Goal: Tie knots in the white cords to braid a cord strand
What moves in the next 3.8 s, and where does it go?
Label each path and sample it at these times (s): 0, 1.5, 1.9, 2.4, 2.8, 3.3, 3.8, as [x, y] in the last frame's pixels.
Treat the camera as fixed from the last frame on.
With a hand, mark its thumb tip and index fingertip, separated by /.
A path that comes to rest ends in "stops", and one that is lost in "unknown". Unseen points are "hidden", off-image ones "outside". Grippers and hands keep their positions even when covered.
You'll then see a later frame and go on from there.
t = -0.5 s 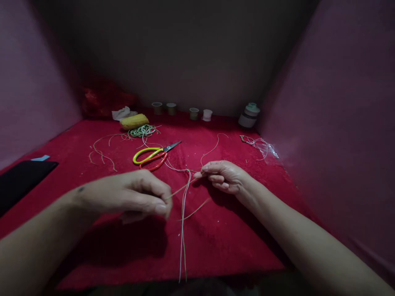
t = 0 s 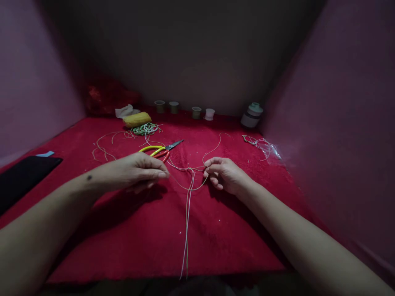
left hand: [168, 176]/[162, 184] [190, 181]/[186, 183] [190, 180]/[187, 184] [187, 180]/[186, 185] [195, 199]/[194, 208] [195, 203]/[192, 212] [193, 196]/[185, 208]
right hand: [207, 170]/[207, 164] [190, 180]/[188, 175] [196, 178]/[191, 179] [203, 176]/[199, 179] [205, 170]/[203, 171] [234, 149]/[235, 148] [243, 148]/[239, 143]

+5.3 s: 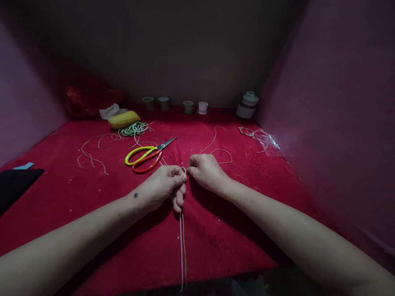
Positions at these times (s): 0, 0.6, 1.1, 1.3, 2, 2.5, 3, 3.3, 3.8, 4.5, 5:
left hand: [193, 178]/[186, 185] [192, 177]/[187, 186] [194, 177]/[187, 188] [194, 177]/[187, 189] [192, 186]/[199, 184] [156, 172]/[153, 181] [170, 169]/[170, 174] [176, 168]/[178, 170] [180, 171]/[184, 168] [181, 172]/[187, 166] [188, 191]/[185, 202]
right hand: [193, 168]/[189, 171] [192, 170]/[190, 173] [194, 173]/[192, 177] [194, 174]/[192, 178] [185, 174]/[187, 177] [196, 170]/[198, 172] [192, 167]/[192, 169] [196, 172]/[187, 166] [190, 169]/[186, 167] [187, 172]/[188, 171] [195, 172]/[195, 173]

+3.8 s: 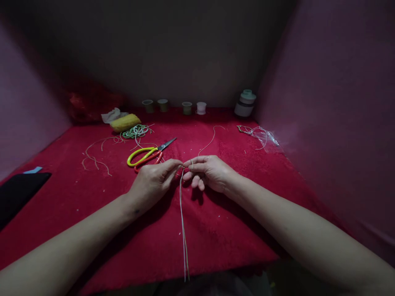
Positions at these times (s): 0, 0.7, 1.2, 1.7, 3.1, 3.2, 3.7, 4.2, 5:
left hand: [179, 170]/[183, 167] [180, 171]/[186, 165] [187, 188]/[185, 199] [188, 194]/[183, 199] [192, 178]/[188, 186] stops
right hand: [190, 168]/[185, 166] [186, 171]/[187, 170] [194, 171]/[194, 171] [225, 145]/[225, 145] [191, 168]/[189, 171] stops

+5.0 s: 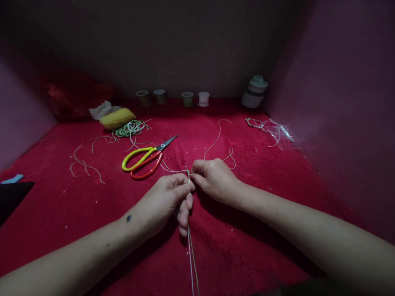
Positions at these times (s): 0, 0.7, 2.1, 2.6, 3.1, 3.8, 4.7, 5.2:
left hand: [197, 186]/[193, 197] [197, 185]/[194, 200] [196, 187]/[193, 203] [186, 183]/[186, 191] [192, 192]/[199, 182] [165, 200]/[160, 212] [178, 182]/[176, 186] [187, 180]/[185, 181]
right hand: [195, 175]/[193, 178] [194, 175]/[194, 178] [198, 179]/[197, 183] [198, 178]/[197, 182] [197, 177]/[199, 178] [204, 179]/[209, 177] [203, 182]/[192, 181] [195, 182]/[187, 176]

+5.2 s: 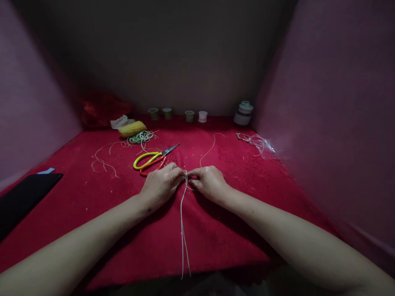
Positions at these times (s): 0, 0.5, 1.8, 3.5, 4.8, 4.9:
left hand: [185, 177]/[183, 179] [184, 178]/[180, 178] [185, 176]/[180, 178] [185, 204]/[189, 196] [195, 195]/[195, 202] [195, 195]/[196, 201]
right hand: [191, 180]/[185, 175] [188, 179]/[185, 178] [186, 180]/[185, 183] [194, 175]/[194, 179] [197, 171]/[197, 174] [196, 171]/[197, 174]

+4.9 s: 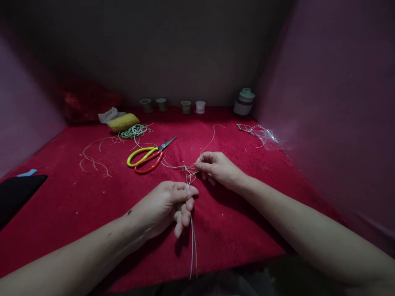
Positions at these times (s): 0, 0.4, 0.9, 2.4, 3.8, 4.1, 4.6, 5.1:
left hand: [196, 192]/[197, 199] [196, 192]/[200, 196] [197, 193]/[200, 195] [192, 176]/[191, 182] [194, 176]/[189, 185] [193, 178]/[189, 188] [186, 174]/[187, 175] [187, 182]/[191, 186]
right hand: [196, 166]/[197, 169] [196, 166]/[198, 168] [207, 149]/[208, 149] [191, 167]/[188, 170] [192, 168]/[190, 172] [194, 172]/[196, 178] [195, 171]/[196, 175] [192, 177]/[194, 183]

